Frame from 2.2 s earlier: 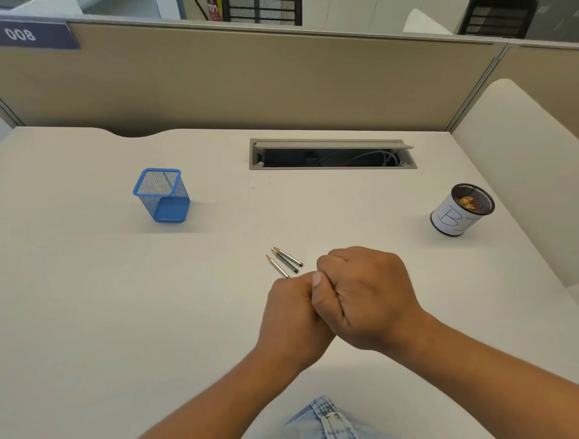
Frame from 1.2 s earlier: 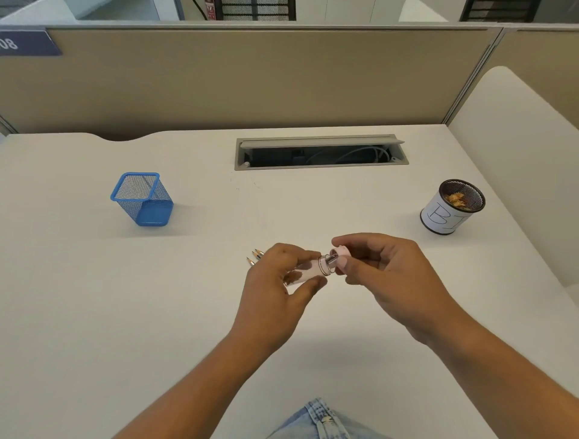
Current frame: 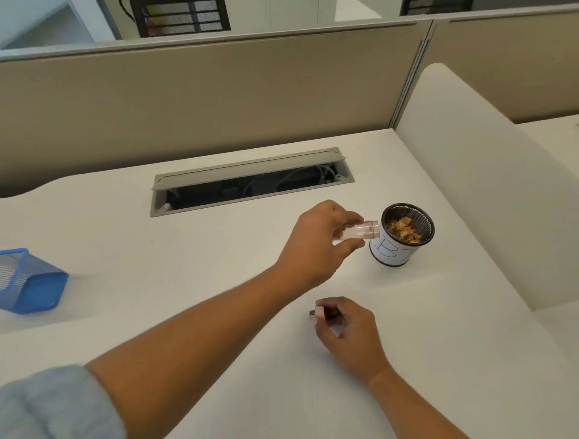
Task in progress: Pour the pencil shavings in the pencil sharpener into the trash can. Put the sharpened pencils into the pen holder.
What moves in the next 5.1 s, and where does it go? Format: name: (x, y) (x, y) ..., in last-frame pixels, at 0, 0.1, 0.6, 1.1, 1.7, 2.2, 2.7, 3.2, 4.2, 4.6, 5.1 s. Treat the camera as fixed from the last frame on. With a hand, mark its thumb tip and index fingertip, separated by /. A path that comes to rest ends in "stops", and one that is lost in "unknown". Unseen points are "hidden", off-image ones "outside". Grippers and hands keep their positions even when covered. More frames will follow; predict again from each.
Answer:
clear sharpener container: (358, 231) (377, 221) (404, 218) (402, 212) (163, 371) outside outside outside (193, 311) stops
pink sharpener cap: (319, 313) (319, 312) (320, 309) (319, 310) (241, 340) outside outside outside (217, 316) (215, 311) (215, 311)
short striped pencil: (156, 361) (156, 361) (156, 361) (156, 361) (156, 361) (156, 361) (156, 361) (156, 361) (156, 361) (168, 354) (136, 363)
left hand: (361, 240)/(361, 215) (377, 229)/(379, 206) (405, 211)/(409, 208) (397, 208)/(409, 203) (189, 371)/(187, 348) outside outside outside (161, 361)/(138, 389) (181, 348)/(152, 373) (154, 363)/(126, 377)
right hand: (317, 313)/(316, 306) (317, 313)/(316, 305) (317, 312)/(316, 301) (315, 312)/(315, 304) (245, 345)/(243, 325) outside outside outside (220, 317)/(223, 311) (229, 320)/(232, 317) (176, 341)/(188, 325)

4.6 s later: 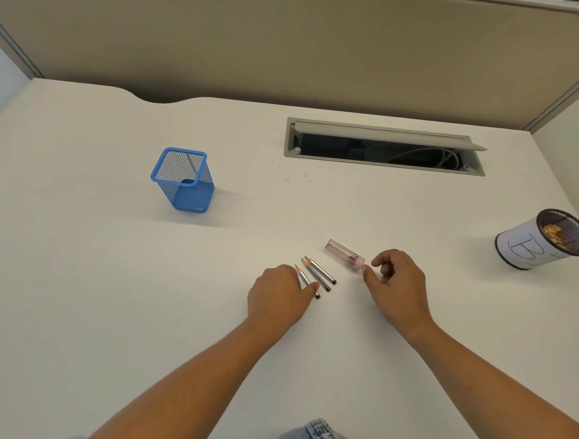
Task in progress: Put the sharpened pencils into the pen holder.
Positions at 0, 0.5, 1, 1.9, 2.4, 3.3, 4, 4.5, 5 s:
short striped pencil: (307, 281) (279, 280) (269, 279) (212, 174) (203, 185) (190, 199) stops
short dark striped pencil: (317, 276) (313, 270) (306, 275) (303, 280) (302, 280) (300, 270) (231, 234) (172, 180) (182, 192)
short silver striped pencil: (321, 271) (319, 268) (311, 274) (310, 276) (310, 277) (308, 269) (234, 224) (197, 153) (186, 162)
left hand: (315, 280)/(292, 293) (291, 285)/(271, 289) (266, 288)/(258, 288) (214, 189)/(209, 177) (179, 170)/(177, 167) (177, 157)/(178, 157) (224, 221)/(226, 220) (166, 143)/(169, 152) (173, 161)/(175, 161)
right hand: (364, 269)/(374, 267) (315, 272)/(321, 262) (317, 280)/(316, 276) (318, 284)/(317, 287) (315, 285)/(315, 290) (310, 280)/(312, 283) (230, 237)/(233, 240) (195, 144)/(189, 146) (192, 154)/(189, 150)

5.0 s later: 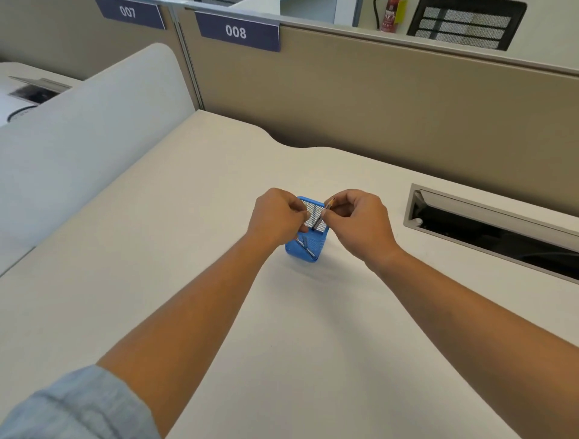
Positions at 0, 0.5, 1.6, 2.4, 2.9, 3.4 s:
clear sharpener container: (475, 366) (475, 366) (475, 366) (475, 366) (452, 379) (443, 385)
pink sharpener cap: (498, 388) (498, 388) (498, 388) (498, 388) (477, 396) (465, 404)
short silver striped pencil: (319, 219) (311, 232) hidden hidden hidden hidden
left hand: (304, 212)/(305, 213) (293, 213)/(297, 208) (408, 408)/(394, 354) (417, 434)/(400, 363) (408, 405)/(399, 359) (412, 403)/(401, 351)
right hand: (326, 213)/(326, 209) (317, 214)/(315, 211) (440, 418)/(440, 393) outside/(490, 422) (472, 403)/(466, 379) (465, 410)/(481, 378)

